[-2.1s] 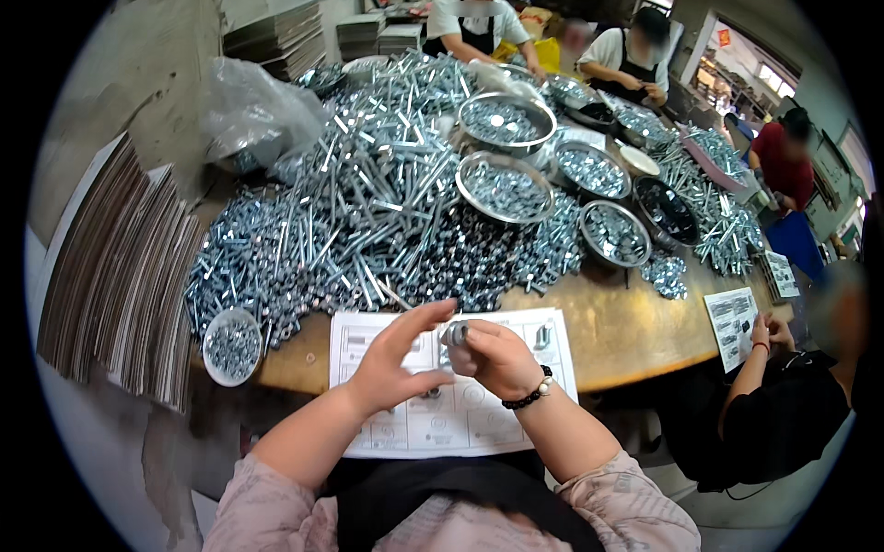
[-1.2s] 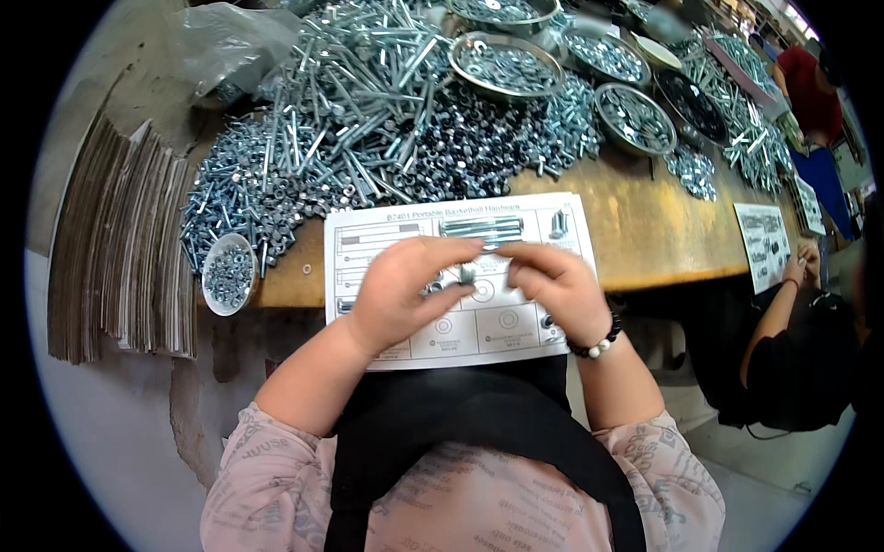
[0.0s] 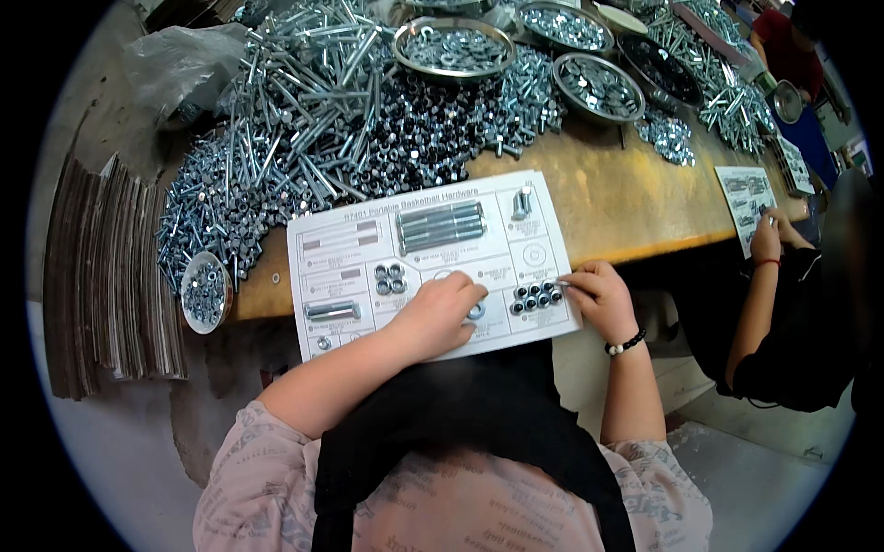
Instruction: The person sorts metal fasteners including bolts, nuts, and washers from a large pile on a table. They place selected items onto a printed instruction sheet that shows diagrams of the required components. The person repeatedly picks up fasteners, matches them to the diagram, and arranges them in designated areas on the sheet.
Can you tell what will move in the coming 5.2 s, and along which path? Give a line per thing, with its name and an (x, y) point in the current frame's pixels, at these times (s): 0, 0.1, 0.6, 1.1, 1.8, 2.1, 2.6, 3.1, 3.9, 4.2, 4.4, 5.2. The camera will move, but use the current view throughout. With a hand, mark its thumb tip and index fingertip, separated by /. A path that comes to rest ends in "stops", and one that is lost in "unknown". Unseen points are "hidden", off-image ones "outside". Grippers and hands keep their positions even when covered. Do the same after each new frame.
thin metal rod: (562, 282) (575, 275) hidden hidden hidden hidden hidden hidden hidden hidden hidden (573, 212)
left hand: (467, 326)/(479, 298) (462, 327)/(475, 295) (428, 322)/(440, 296) (428, 319)/(440, 302) (433, 312)/(444, 300) (432, 309)/(443, 297) (428, 304)/(438, 291) (422, 302)/(435, 289) unknown
right hand: (570, 294)/(568, 280) (579, 279)/(576, 270) (538, 101)/(540, 102) (612, 143)/(622, 141) (669, 162)/(668, 160) (680, 144)/(676, 143) (665, 134)/(663, 135) (661, 137)/(659, 139) (654, 146)/(650, 149) (642, 137)/(639, 139) (638, 142)/(640, 143) (592, 225)/(595, 217)

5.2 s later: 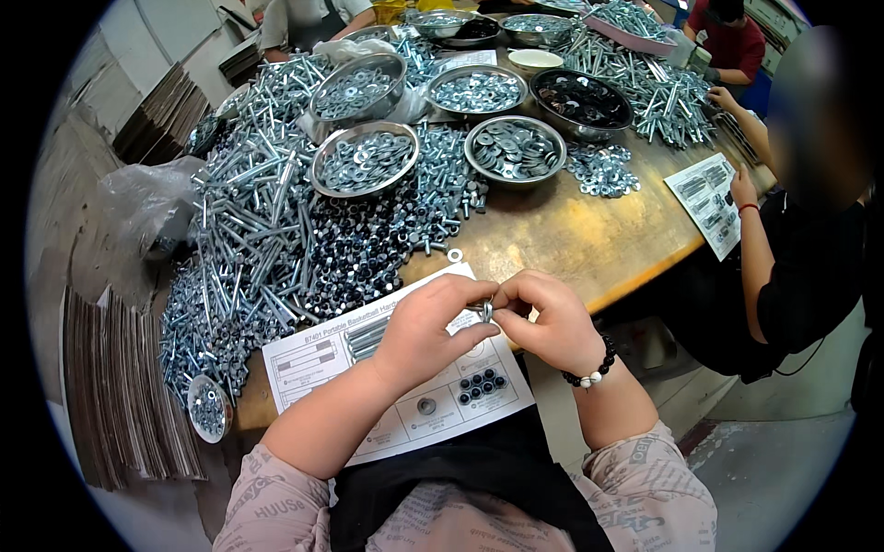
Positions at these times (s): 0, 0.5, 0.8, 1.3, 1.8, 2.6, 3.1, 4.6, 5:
thin metal rod: (478, 309) (479, 337) (506, 348) (575, 301) (596, 260) (583, 273) (507, 326) (356, 434) (364, 432)
bunch of shiny curved washers: (488, 312) (495, 342) (518, 353) (585, 309) (603, 267) (594, 279) (523, 333) (342, 438) (346, 436)
left hand: (489, 334)/(491, 283) (467, 356)/(470, 319) (488, 374)/(490, 329) (553, 295)/(553, 258) (581, 199)/(576, 185) (574, 263)/(572, 262) (477, 328)/(482, 308) (348, 447)/(339, 430) (353, 449)/(340, 428)
right hand: (501, 316)/(502, 308) (504, 349)/(503, 340) (524, 359)/(521, 348) (588, 317)/(586, 308) (604, 273)/(606, 270) (596, 288)/(600, 282) (532, 342)/(535, 332) (370, 431)/(367, 427) (383, 428)/(377, 425)

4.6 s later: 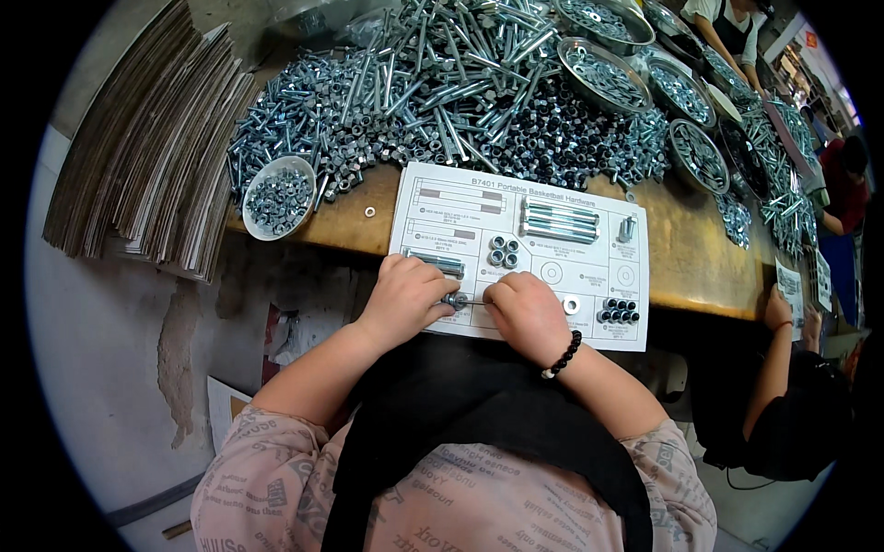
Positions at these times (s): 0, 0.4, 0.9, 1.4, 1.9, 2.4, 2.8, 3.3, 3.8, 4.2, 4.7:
printed hardware sheet filled with fasteners: (519, 258) (519, 258) (519, 264) (521, 266) (517, 266) (526, 267) (549, 265) (612, 276) (658, 282) (678, 285) (698, 294)
thin metal rod: (474, 302) (486, 304) (671, 198) hidden hidden hidden hidden hidden hidden hidden hidden
large gray washers: hidden hidden hidden hidden hidden hidden (711, 169) (720, 175) (708, 283) (713, 290) hidden
left hand: (446, 312)/(454, 289) (452, 317)/(456, 288) (404, 188)/(405, 162) (399, 183)/(404, 165) (388, 187)/(393, 169) (392, 192)/(396, 174) (414, 193)/(418, 175) (493, 200)/(494, 182) (556, 204)/(555, 186) (583, 209)/(581, 191) (618, 222)/(618, 201)
right hand: (493, 305)/(494, 299) (508, 308)/(507, 302) (677, 205)/(679, 203) (656, 322)/(658, 311) (715, 181)/(715, 179) (717, 169)/(717, 168) (716, 173)/(717, 168) (723, 176)/(725, 171) (712, 283)/(711, 275) (719, 294)/(718, 282) (734, 290)/(734, 281)

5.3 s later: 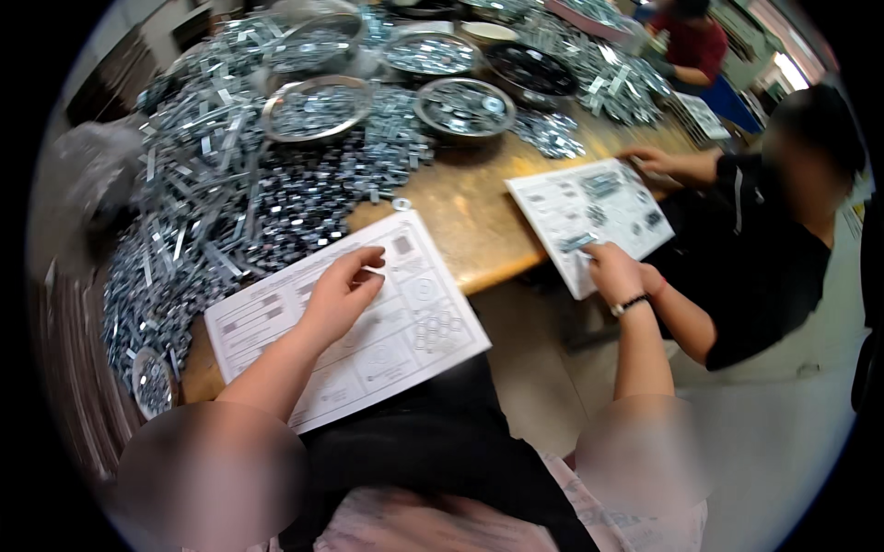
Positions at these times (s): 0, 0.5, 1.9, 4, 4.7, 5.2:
printed hardware sheet filled with fasteners: (590, 224) (636, 151) stops
printed hardware diagram sheet: (351, 324) (329, 334) (342, 332) stops
bunch of long silver bolts: hidden hidden (219, 259) (333, 245) (301, 292) (290, 289)
left hand: (376, 284)/(379, 254) (238, 351)/(224, 327) (206, 272)/(207, 273) (280, 243)/(281, 232) (316, 318)/(306, 291) (319, 316)/(314, 304)
right hand: (592, 260)/(583, 251) (437, 268)/(432, 248) (286, 241)/(296, 238) (379, 243)/(378, 231) (370, 263)/(358, 252) (360, 255)/(359, 240)

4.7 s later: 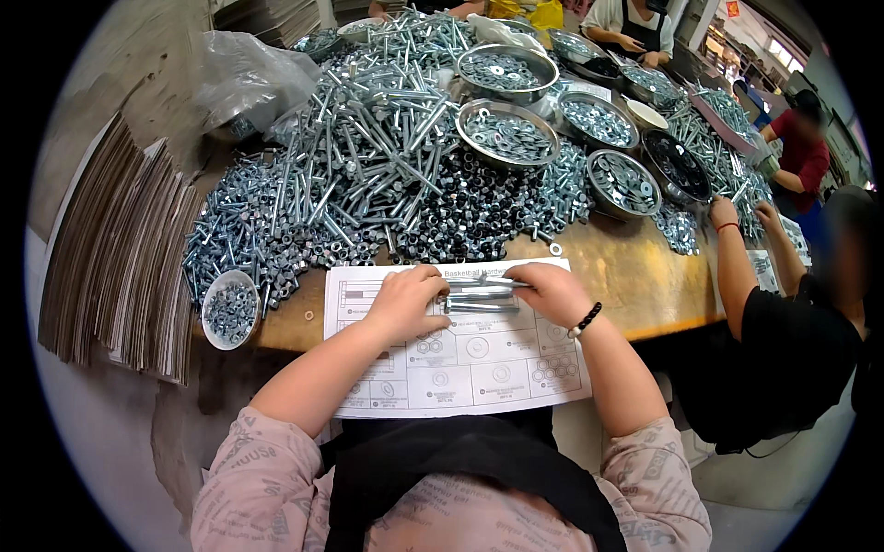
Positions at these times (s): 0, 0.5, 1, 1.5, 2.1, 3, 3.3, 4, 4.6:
pair of short silver bolts: hidden hidden hidden hidden (545, 236) (553, 277) (550, 284) hidden hidden
left hand: (444, 319)/(445, 291) (446, 319)/(446, 306) (469, 322)/(464, 280) (477, 320)/(474, 282) (486, 276)/(485, 247) (546, 281)/(541, 272) (542, 297)/(543, 276) (472, 255)/(481, 238) (464, 257)/(471, 251)
right hand: (517, 289)/(509, 276) (518, 279)/(521, 265) (532, 272)/(520, 265) (543, 261)/(514, 254) (549, 246)/(560, 239) (554, 281)/(552, 275) (555, 280)/(552, 274) (524, 254)/(530, 239) (495, 250)/(504, 236)

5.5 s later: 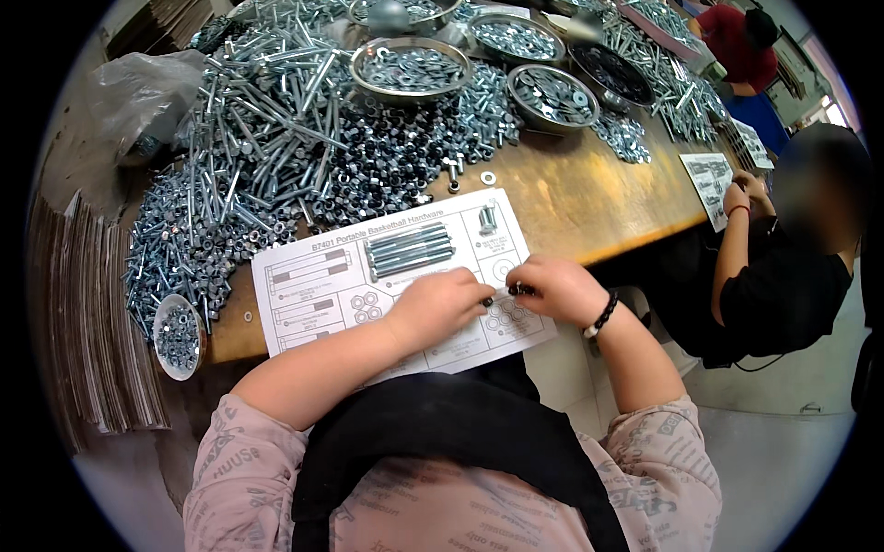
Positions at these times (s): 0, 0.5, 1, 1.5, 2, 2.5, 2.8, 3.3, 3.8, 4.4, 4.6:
pair of black cap nuts: (488, 299) (490, 311) (496, 316) stops
pair of black cap nuts: (519, 290) (509, 311) (518, 313) stops
pair of black cap nuts: hidden hidden hidden hidden hidden hidden (380, 207) (392, 220) (471, 292) (495, 303) (498, 308)
pair of black cap nuts: hidden hidden hidden hidden hidden hidden (421, 199) (415, 199) (509, 260) (517, 297) (521, 300)
left hand: (479, 311)/(486, 292) (485, 325)/(486, 306) (488, 323)/(495, 310) (480, 319)/(498, 306) (340, 223)/(345, 195) (362, 219)/(386, 206) (361, 210)/(369, 205) (393, 233)/(395, 213) (472, 302)/(475, 285) (485, 306)/(504, 296) (486, 303)/(503, 293)
right hand: (520, 299)/(512, 283) (514, 324)/(506, 301) (522, 326)/(518, 307) (526, 316)/(520, 293) (449, 203)/(442, 194) (438, 199)/(424, 198) (434, 200)/(424, 198) (429, 198)/(424, 193) (509, 268)/(498, 255) (530, 300)/(522, 293) (532, 293)/(525, 287)

